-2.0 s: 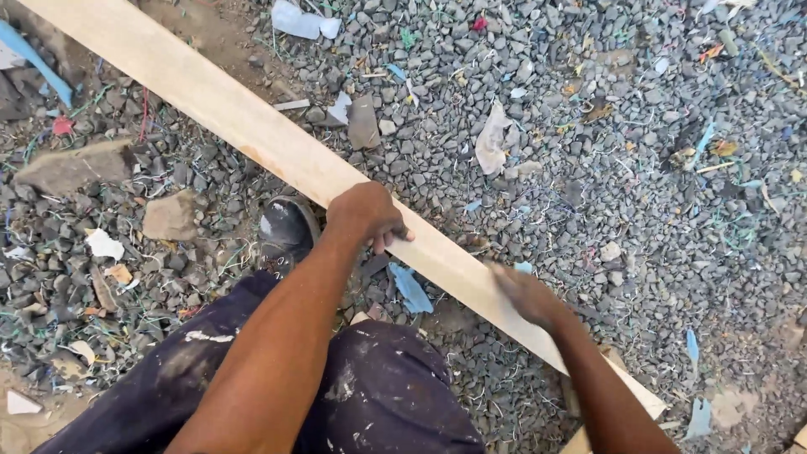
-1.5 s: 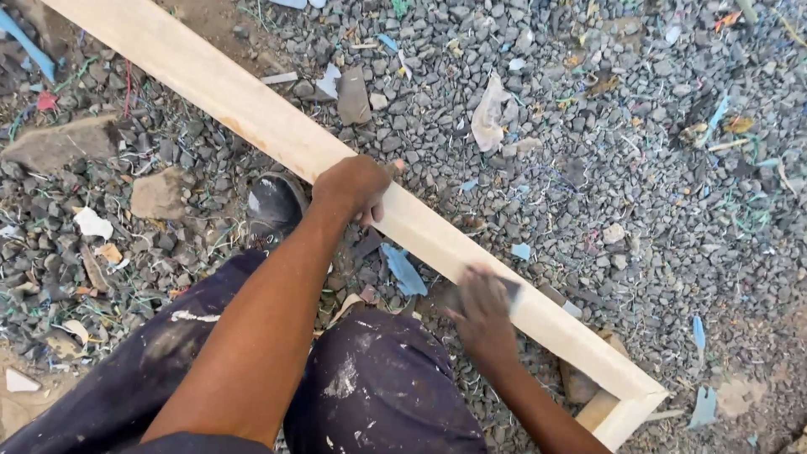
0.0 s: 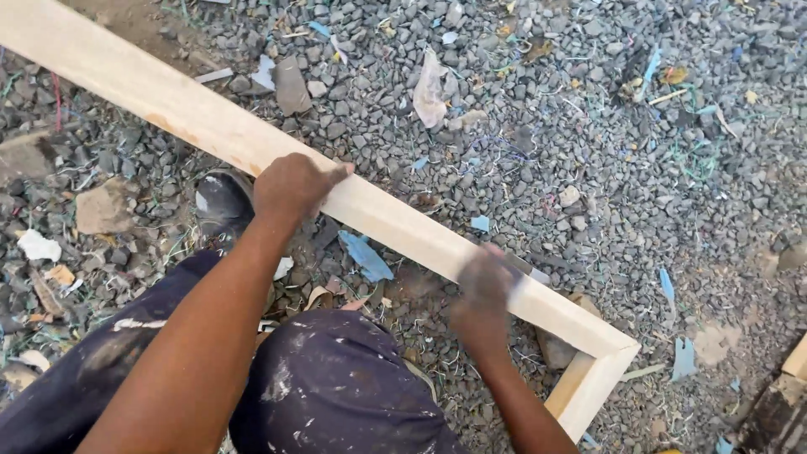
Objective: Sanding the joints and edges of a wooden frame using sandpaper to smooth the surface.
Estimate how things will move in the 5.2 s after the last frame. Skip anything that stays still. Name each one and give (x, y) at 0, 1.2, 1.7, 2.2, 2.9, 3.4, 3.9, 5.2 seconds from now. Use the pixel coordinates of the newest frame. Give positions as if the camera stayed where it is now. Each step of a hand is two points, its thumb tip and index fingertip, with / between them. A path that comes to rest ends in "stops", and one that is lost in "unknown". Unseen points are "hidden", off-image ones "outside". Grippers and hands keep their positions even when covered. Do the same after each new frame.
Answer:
pale wooden frame: (271, 151) (228, 136) (226, 138) (230, 143) (222, 142) (238, 137) (237, 129) (258, 154)
dark sandpaper piece: (502, 275) (357, 189) (413, 222) (408, 235) (398, 207) (406, 211) (378, 192) (423, 220)
left hand: (343, 166)/(312, 198) (258, 128)/(216, 119) (253, 135)/(226, 129) (244, 137)/(221, 127) (223, 118)/(220, 129) (269, 181)/(226, 127) (256, 174)/(229, 117) (359, 192)/(356, 190)
right hand: (471, 296)/(470, 261) (329, 193)/(356, 148) (392, 224)/(413, 195) (393, 238)/(408, 203) (378, 199)/(398, 198) (390, 205)/(402, 176) (355, 183)/(366, 153) (406, 210)/(441, 182)

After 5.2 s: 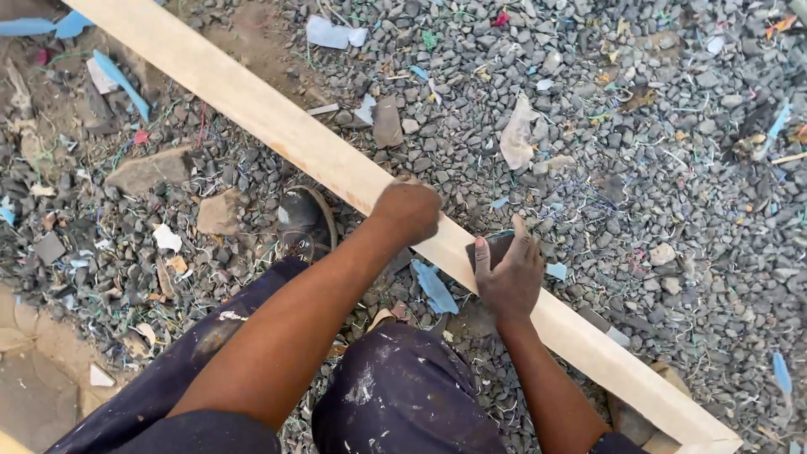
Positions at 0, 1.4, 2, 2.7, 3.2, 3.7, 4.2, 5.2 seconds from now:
pale wooden frame: (351, 174) (361, 178) (368, 184) (370, 175) (364, 178) (364, 183) (365, 185) (354, 177)
dark sandpaper piece: (494, 252) (555, 252) (464, 222) (526, 257) (521, 257) (521, 254) (486, 238) (453, 229)
left hand: (434, 217)/(432, 214) (435, 237)/(408, 245) (441, 244)/(423, 248) (448, 240)/(419, 248) (440, 247)/(417, 254) (441, 247)/(416, 254) (437, 245)/(416, 250) (440, 238)/(419, 249)
right hand: (478, 240)/(518, 216) (556, 232)/(585, 222) (461, 207)/(449, 220) (527, 252)/(511, 260) (517, 243)/(496, 250) (528, 241)/(509, 267) (480, 239)/(475, 242) (441, 196)/(432, 221)

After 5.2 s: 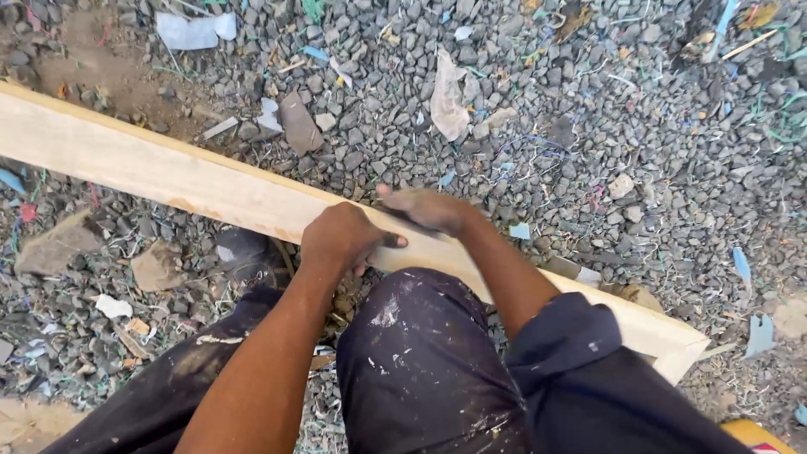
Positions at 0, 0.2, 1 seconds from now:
dark sandpaper piece: (406, 214) (413, 214) (458, 229)
right hand: (381, 186)/(384, 206) (428, 206)/(428, 228) (446, 228)/(459, 238)

